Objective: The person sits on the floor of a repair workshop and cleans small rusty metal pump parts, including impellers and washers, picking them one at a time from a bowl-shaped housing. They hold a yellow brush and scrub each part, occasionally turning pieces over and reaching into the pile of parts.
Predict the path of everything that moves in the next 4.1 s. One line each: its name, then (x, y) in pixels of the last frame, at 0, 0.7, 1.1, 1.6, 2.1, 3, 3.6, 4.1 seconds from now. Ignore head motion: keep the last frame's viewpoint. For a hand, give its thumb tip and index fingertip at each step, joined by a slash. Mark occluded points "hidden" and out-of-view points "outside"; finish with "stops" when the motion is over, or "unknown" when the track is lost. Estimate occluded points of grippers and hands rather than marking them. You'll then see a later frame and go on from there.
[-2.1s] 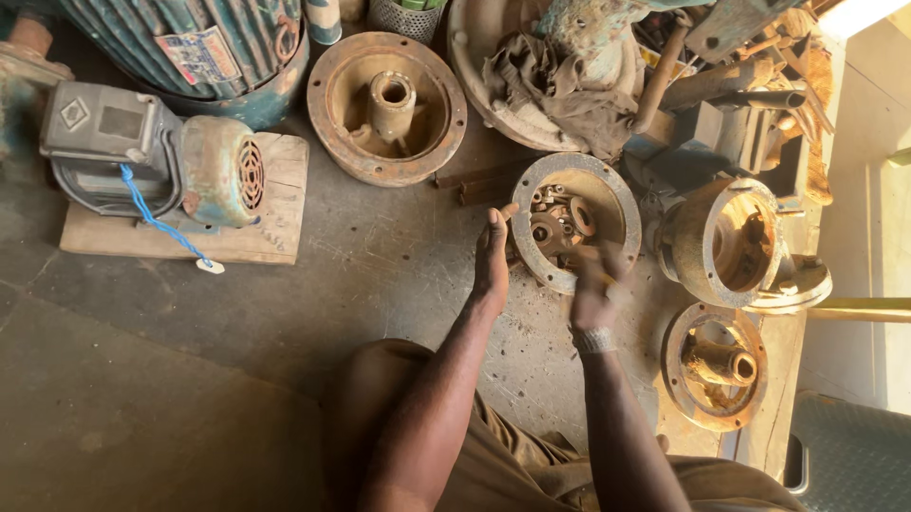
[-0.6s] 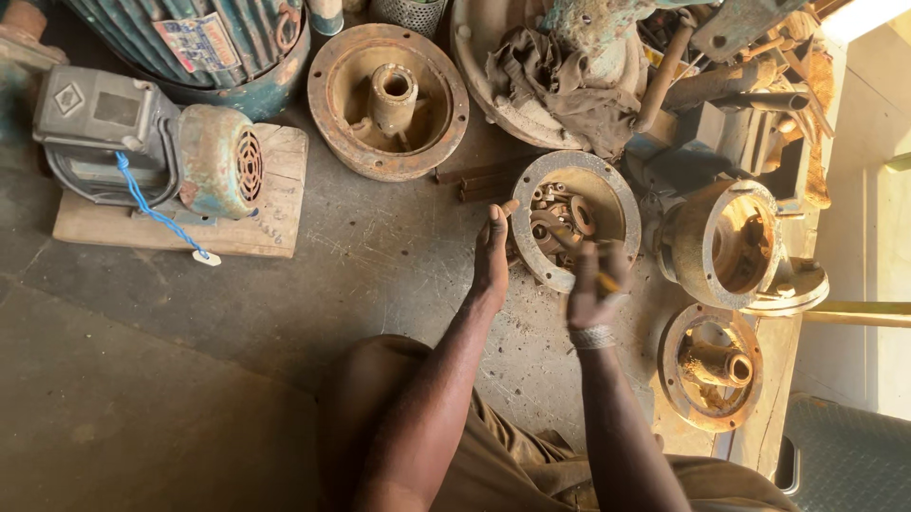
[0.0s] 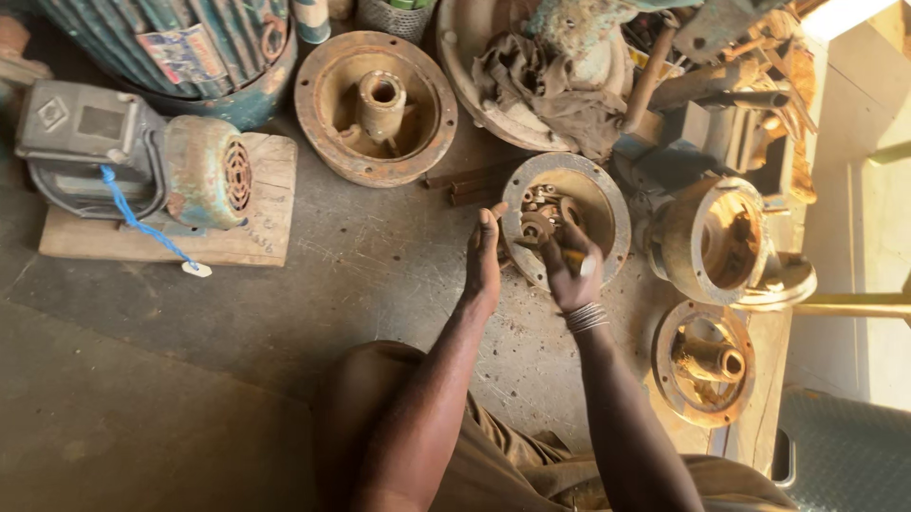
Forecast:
yellow-handled scraper tool: (572, 256) (574, 266) (592, 261) (597, 271) (588, 282) (575, 287) stops
left hand: (481, 216)/(501, 203) (482, 215)/(485, 200) (479, 215)/(480, 200) (481, 215)/(484, 200) (480, 217)/(487, 199) (480, 216)/(493, 201) stops
right hand: (549, 242)/(555, 253) (558, 233)/(558, 242) (562, 238)/(561, 251) (563, 253)/(565, 255) (559, 261)/(561, 267) (561, 258)/(562, 258) (554, 256)/(559, 269) (553, 264)/(554, 269)

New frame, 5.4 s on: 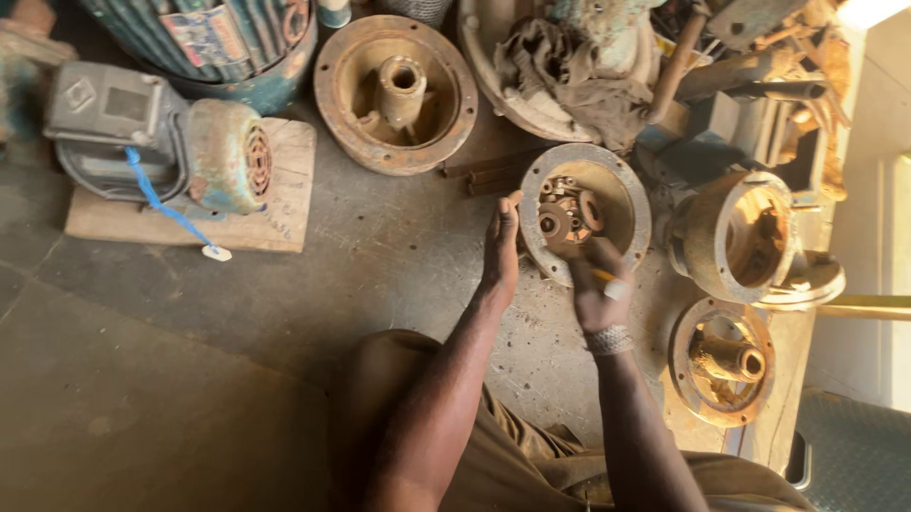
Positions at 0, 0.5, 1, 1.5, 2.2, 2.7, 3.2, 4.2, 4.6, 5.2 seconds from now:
yellow-handled scraper tool: (602, 276) (599, 265) (598, 263) (590, 260) (597, 280) (589, 277) (589, 273) (599, 285) (601, 277) (616, 291)

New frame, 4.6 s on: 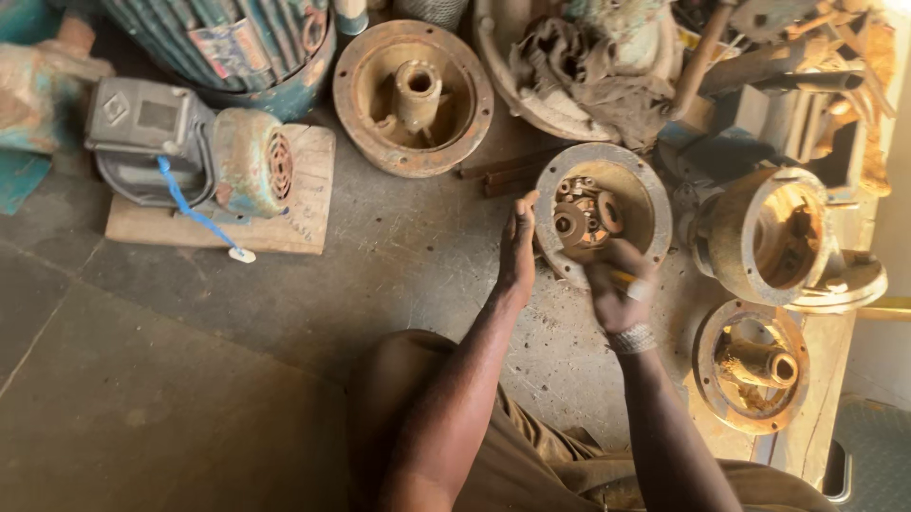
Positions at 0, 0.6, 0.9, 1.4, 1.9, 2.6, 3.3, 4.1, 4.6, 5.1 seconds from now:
yellow-handled scraper tool: (621, 277) (636, 292) (617, 288) (623, 285) (639, 290) (642, 342) (529, 384) (533, 364) (570, 303) (518, 298)
left hand: (518, 205)/(534, 188) (522, 205)/(537, 189) (521, 205)/(535, 188) (521, 206)/(537, 189) (520, 206)/(537, 189) (541, 226)/(505, 194) (468, 225)/(422, 174) (484, 221)/(454, 217) (498, 221)/(454, 190) (531, 314)/(518, 299)
right hand: (582, 258)/(589, 263) (590, 257)/(595, 261) (592, 255)/(599, 264) (595, 252)/(601, 262) (593, 249)/(600, 259) (619, 336)/(635, 341) (539, 383)/(532, 379) (531, 380)/(535, 365) (550, 318)/(563, 315) (540, 287)/(527, 284)

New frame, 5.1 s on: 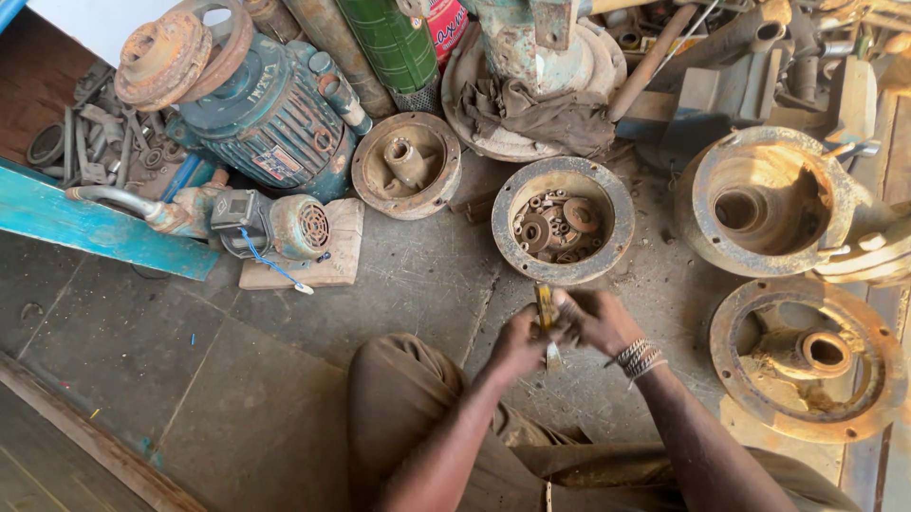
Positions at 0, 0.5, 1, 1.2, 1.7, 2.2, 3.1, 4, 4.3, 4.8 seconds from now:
yellow-handled scraper tool: (547, 316) (494, 227) (486, 212) (472, 205) (478, 218) (484, 210) (507, 207) (491, 205) (480, 201) (472, 194)
left hand: (560, 329)/(553, 318) (504, 225)/(500, 217) (496, 216)/(492, 207) (490, 215)/(490, 207) (495, 218)/(487, 213) (489, 215)/(489, 214) (513, 208)/(511, 205) (505, 208)/(501, 206) (493, 209)/(490, 204) (493, 209)/(490, 205)
right hand: (559, 301)/(559, 303) (546, 325)/(565, 258) (547, 333)/(562, 259) (543, 332)/(558, 257) (554, 330)/(558, 259) stops

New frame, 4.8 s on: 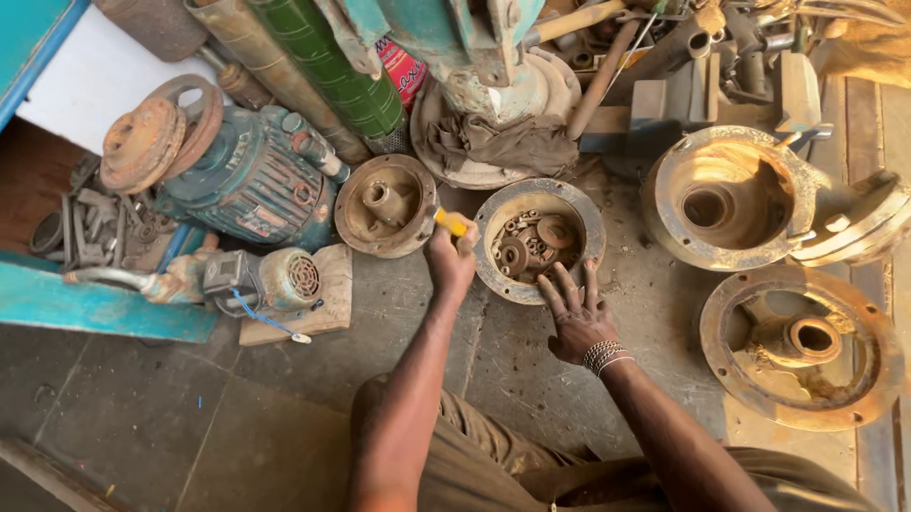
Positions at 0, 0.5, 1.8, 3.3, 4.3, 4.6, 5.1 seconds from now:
yellow-handled scraper tool: (451, 223) (471, 235) (470, 245) (463, 248) (474, 246) (469, 242) (456, 246)
left hand: (473, 235)/(470, 231) (478, 245)/(478, 235) (483, 253)/(478, 242) (480, 259)/(480, 251) (482, 260)/(478, 249) (474, 256)/(477, 243) (471, 251)/(466, 243)

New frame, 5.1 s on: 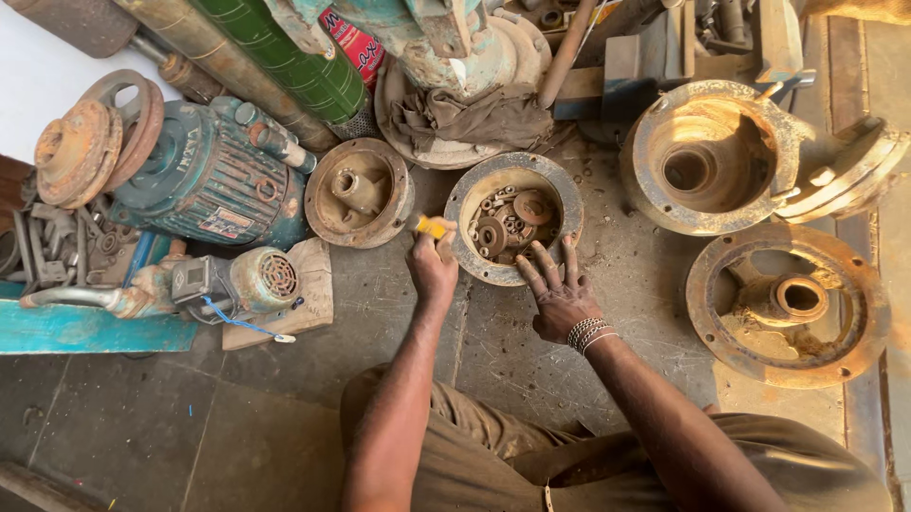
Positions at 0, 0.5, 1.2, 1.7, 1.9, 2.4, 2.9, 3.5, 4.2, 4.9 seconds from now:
yellow-handled scraper tool: (433, 228) (444, 242) (434, 233) (436, 227) (440, 230) (428, 232) (412, 226) (438, 235) (426, 241) (434, 239)

